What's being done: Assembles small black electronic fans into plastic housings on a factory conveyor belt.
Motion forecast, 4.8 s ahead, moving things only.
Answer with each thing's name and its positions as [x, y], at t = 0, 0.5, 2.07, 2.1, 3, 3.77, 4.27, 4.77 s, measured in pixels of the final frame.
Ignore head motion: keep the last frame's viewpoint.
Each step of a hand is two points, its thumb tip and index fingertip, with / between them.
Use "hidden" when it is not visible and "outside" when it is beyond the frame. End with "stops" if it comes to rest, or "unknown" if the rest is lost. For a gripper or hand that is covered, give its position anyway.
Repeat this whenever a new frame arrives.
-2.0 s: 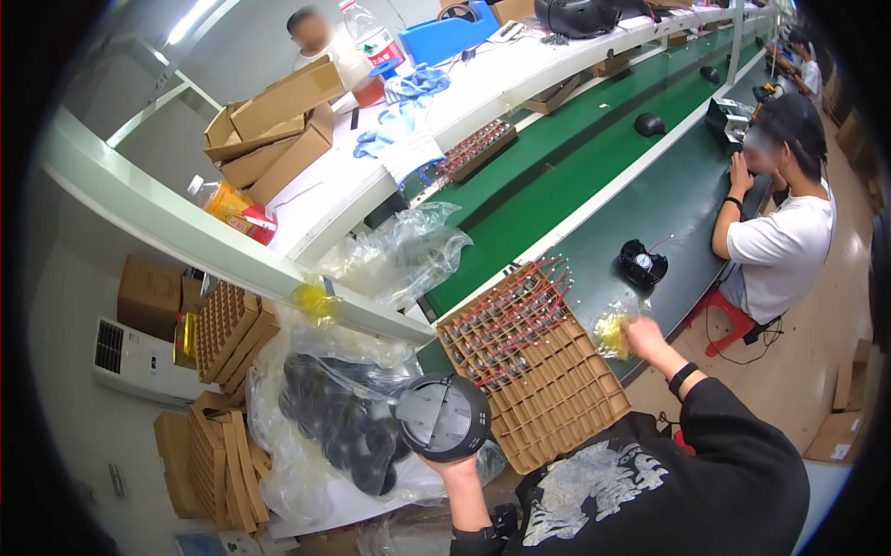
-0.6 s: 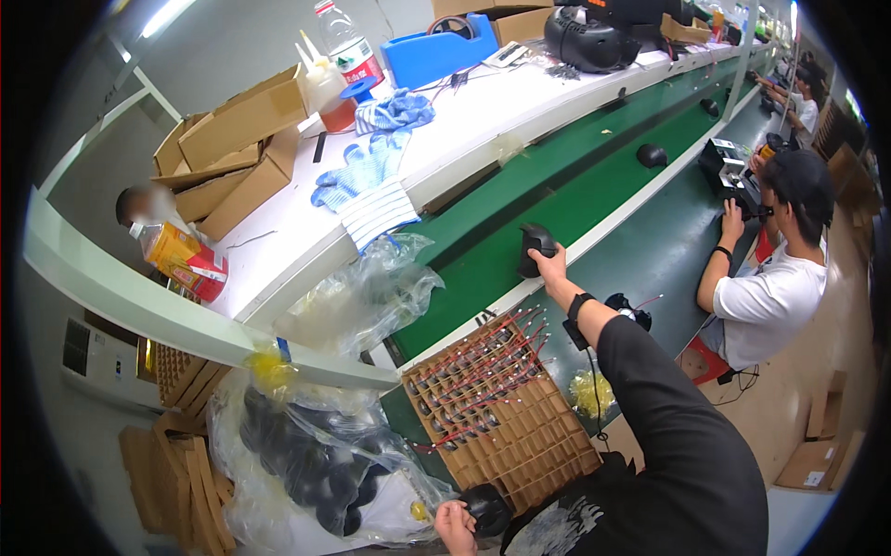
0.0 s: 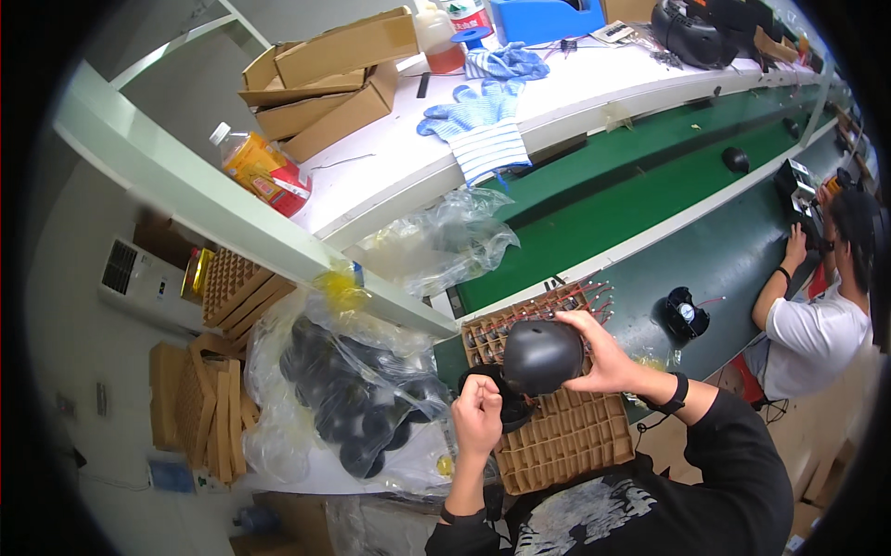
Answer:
black domed rear housing shell: [542, 356] [562, 345] [637, 194] stops
black housing shell with grille: [501, 399] [518, 389] [537, 429] [541, 431] [538, 454] [533, 461] [495, 471] [475, 480]
left hand: [498, 388]/[493, 389] [497, 372]/[502, 382] [518, 410]/[522, 415] [524, 411]/[527, 415] [542, 429]/[543, 424] [550, 504]/[546, 493] [455, 473]/[495, 447] [436, 483]/[477, 458]
right hand: [565, 378]/[558, 314] [575, 380]/[566, 316] [552, 417]/[546, 401] [553, 421]/[550, 410] [639, 394]/[643, 398] [552, 444]/[548, 425] [507, 447]/[507, 424] [546, 376]/[544, 370]

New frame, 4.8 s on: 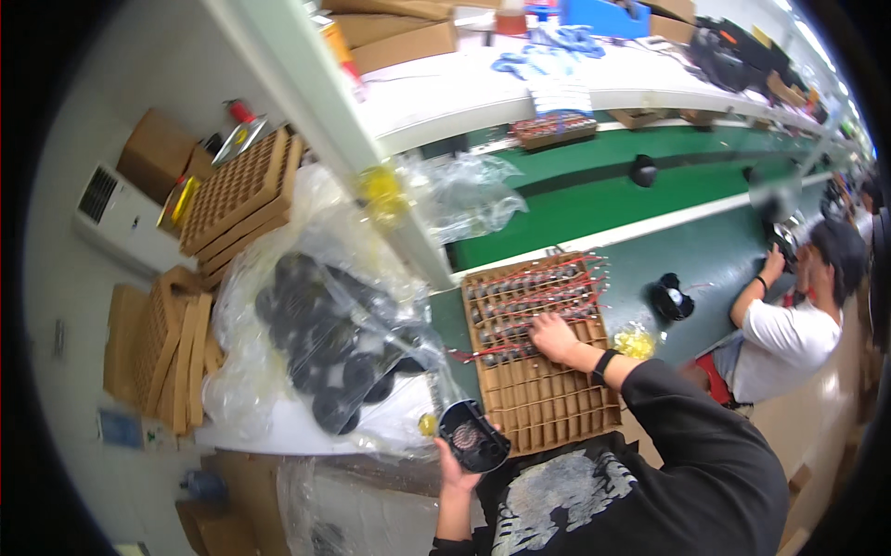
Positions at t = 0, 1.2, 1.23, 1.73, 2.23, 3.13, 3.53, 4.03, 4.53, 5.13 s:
black housing shell with grille: [473, 436] [513, 408] [515, 409] [525, 416] [549, 419] [615, 385] [678, 284] [701, 288] stops
small silver wired fan unit: hidden [587, 376] [588, 376] [629, 370] [556, 414] [618, 381] [678, 281] [705, 289] stops
left hand: [433, 437]/[475, 414] [457, 397]/[501, 387] [459, 397]/[502, 387] [471, 401]/[518, 396] [495, 392]/[536, 393] [558, 367]/[588, 382] [447, 389]/[444, 381] [393, 387]/[376, 374] [389, 379]/[365, 373] [470, 406]/[455, 387]
right hand: [544, 341]/[542, 334] [583, 400]/[588, 377] [579, 402]/[583, 378] [611, 384]/[620, 361] [541, 432]/[533, 403] [601, 367]/[595, 361] [686, 298]/[685, 298] [705, 315]/[702, 318] [655, 339]/[657, 329] [516, 410]/[511, 360]

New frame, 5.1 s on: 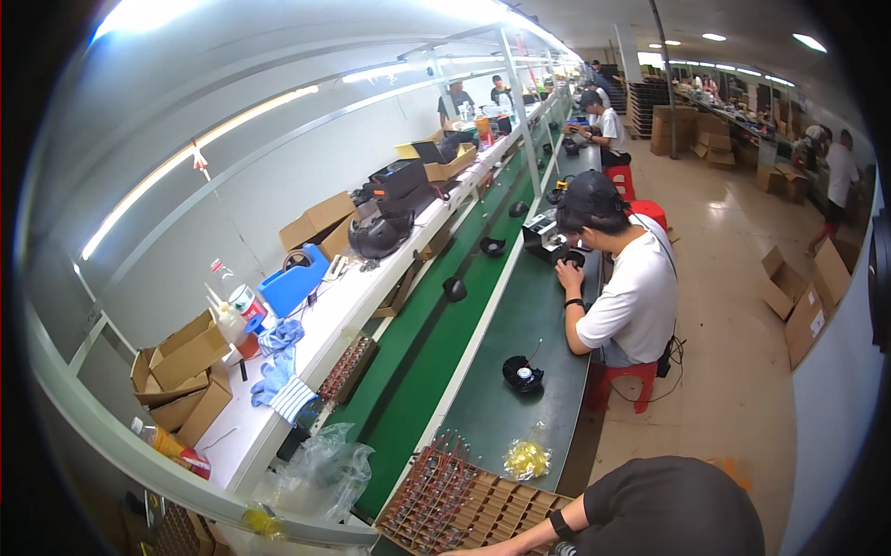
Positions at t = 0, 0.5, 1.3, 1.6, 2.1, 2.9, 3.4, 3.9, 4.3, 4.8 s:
black domed rear housing shell: hidden outside [424, 555] [424, 545] [461, 550] [443, 422] [384, 356] stops
black housing shell with grille: hidden [418, 540] [418, 543] outside [503, 555] [504, 555] outside outside outside outside
left hand: outside outside outside [416, 553]/[403, 551] outside/[445, 549] outside outside outside/[440, 553] [425, 553]/[441, 553] outside
right hand: outside/[433, 555] outside/[447, 530] [469, 554]/[465, 551] [504, 555]/[501, 553] [499, 511]/[470, 490] [447, 409]/[443, 418] [421, 405]/[417, 412] [466, 519]/[447, 510] [476, 516]/[472, 523] [516, 463]/[518, 464]

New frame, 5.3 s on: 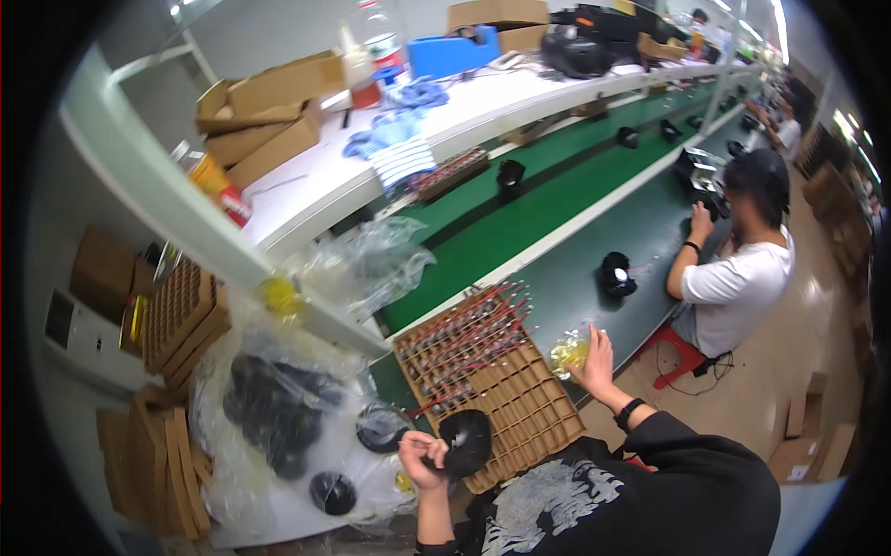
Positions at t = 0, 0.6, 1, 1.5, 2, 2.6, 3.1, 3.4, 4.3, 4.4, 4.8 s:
black housing shell with grille: [464, 442] [460, 474] [430, 503] [436, 502] [443, 501] [448, 476] [441, 470] [444, 462] [487, 452] stops
small silver wired fan unit: hidden hidden hidden hidden [466, 401] [498, 422] [495, 423] [485, 422] [475, 456] stops
left hand: [394, 443]/[424, 443] [427, 487]/[453, 461] [404, 516]/[425, 488] unknown
right hand: [568, 365]/[588, 330] [453, 473]/[442, 444] [469, 406]/[473, 400] [475, 389]/[475, 385] [471, 405]/[472, 397] [524, 406]/[519, 399] [507, 436]/[492, 422] [492, 436]/[484, 414] [493, 470]/[483, 453] [494, 470]/[484, 453] [499, 467]/[491, 453]

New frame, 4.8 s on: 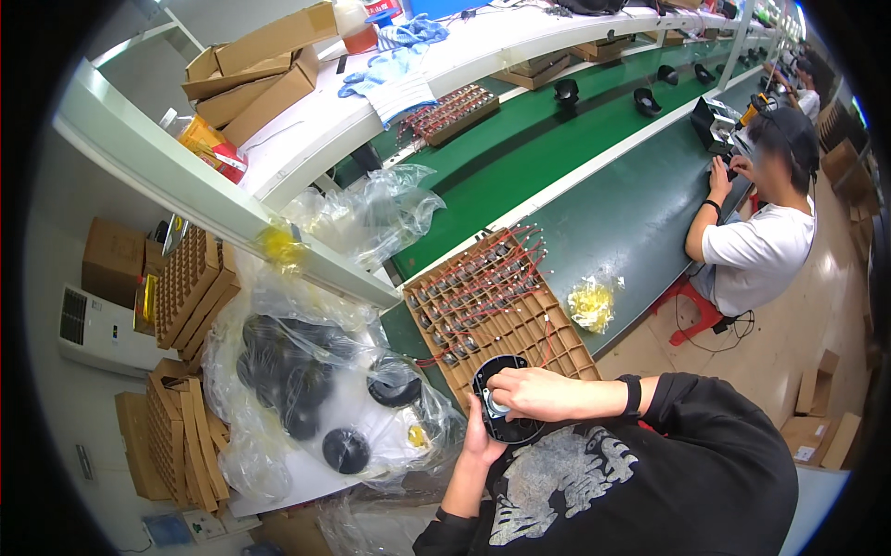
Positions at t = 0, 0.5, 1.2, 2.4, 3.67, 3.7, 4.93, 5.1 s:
black housing shell with grille: [507, 400] [517, 398] [599, 248] [630, 236] stops
small silver wired fan unit: [496, 403] [514, 394] [598, 244] [633, 232] stops
black domed rear housing shell: [394, 381] [394, 381] [394, 381] [444, 402] [420, 387] [425, 390] [468, 427] [444, 439]
black housing shell with grille: hidden hidden hidden [407, 376] [434, 409] [439, 412] [522, 260] [514, 321]
left hand: [467, 393]/[504, 383] [482, 379]/[523, 372] [412, 406]/[401, 397] [406, 417]/[397, 402] [409, 393]/[391, 378] [410, 396]/[392, 380] [401, 422]/[430, 430] [377, 424]/[401, 434]
right hand: [514, 416]/[506, 400] [523, 371]/[509, 341] [620, 250]/[620, 251] [454, 426]/[437, 378] [612, 263]/[612, 265] [613, 268]/[614, 268] [535, 259]/[517, 246] [523, 337]/[504, 299]

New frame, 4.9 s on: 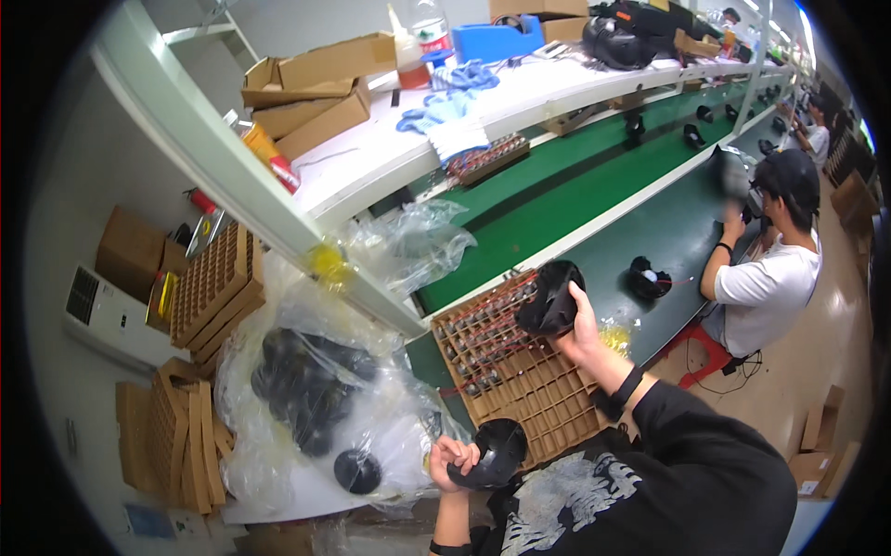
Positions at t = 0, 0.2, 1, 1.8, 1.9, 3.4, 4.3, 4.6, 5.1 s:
black domed rear housing shell: [490, 453] [464, 465] [399, 435] [541, 300] [543, 283] [562, 200] stops
black housing shell with grille: [551, 299] [538, 357] [553, 371] [553, 371] [553, 371] [470, 460] [451, 476] [465, 450] [487, 443]
small silver wired fan unit: hidden hidden hidden hidden hidden hidden [498, 375] [538, 398] [536, 394]
left hand: [426, 444]/[454, 454] [400, 447]/[423, 457] [344, 425]/[368, 429] [473, 391]/[480, 374] [469, 392]/[473, 375] [434, 457]/[477, 430] [421, 480]/[455, 453] [431, 449]/[470, 426] [450, 441]/[495, 415]
right hand: [564, 298]/[547, 286] [545, 372]/[530, 335] [611, 339]/[620, 332] [559, 314]/[549, 316] [557, 289]/[547, 298] [499, 441]/[517, 455] [502, 383]/[501, 372] [553, 399]/[550, 388] [543, 404]/[534, 393]

